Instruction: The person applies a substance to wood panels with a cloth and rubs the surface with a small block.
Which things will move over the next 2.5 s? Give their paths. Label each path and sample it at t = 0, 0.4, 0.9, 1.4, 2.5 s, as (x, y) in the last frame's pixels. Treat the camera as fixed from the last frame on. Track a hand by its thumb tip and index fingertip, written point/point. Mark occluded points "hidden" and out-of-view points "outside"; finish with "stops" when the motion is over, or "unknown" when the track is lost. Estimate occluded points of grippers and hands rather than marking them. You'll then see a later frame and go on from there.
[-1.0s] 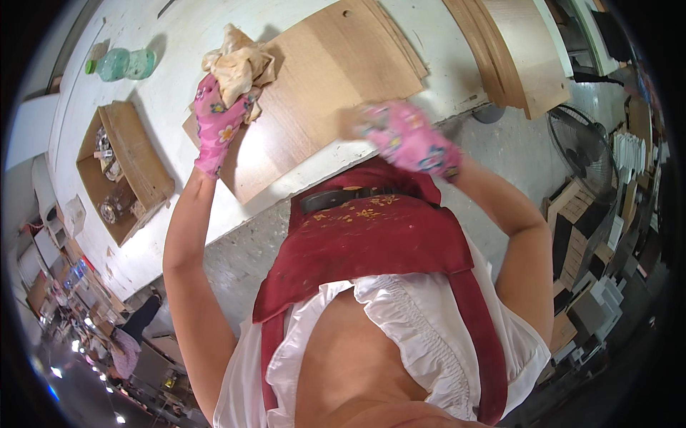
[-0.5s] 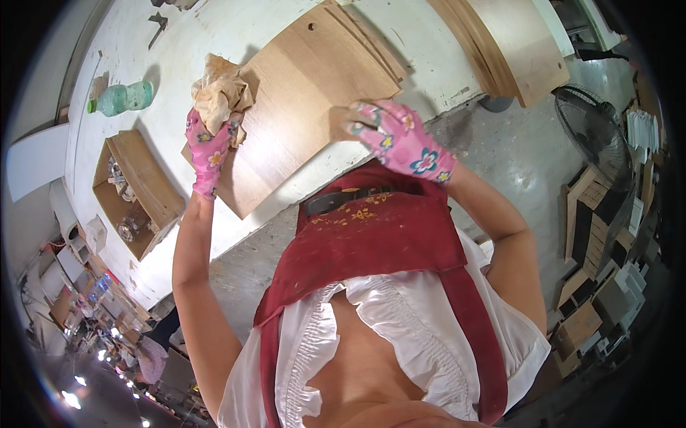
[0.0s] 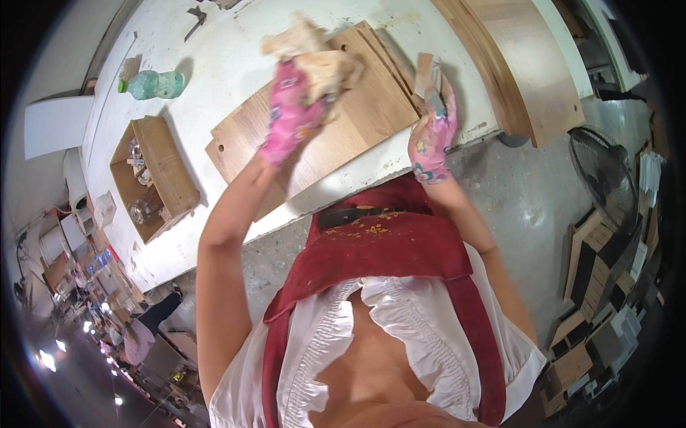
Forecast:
crumpled beige cloth: (319, 64) (411, 112) (383, 150) (258, 196) (267, 43)
small sanding block: (427, 75) (442, 72) (336, 34) (361, 20) (540, 136)
light wood panel with two holes: (316, 123) (316, 123) (316, 123) (316, 123) (413, 87)
left hand: (328, 87)/(321, 69) (393, 150)/(406, 136) (355, 178)/(371, 157) (235, 221)/(228, 209) (266, 74)/(266, 64)
right hand: (442, 99)/(444, 78) (426, 97)/(442, 74) (351, 36)/(336, 19) (375, 26)/(366, 6) (551, 157)/(555, 136)

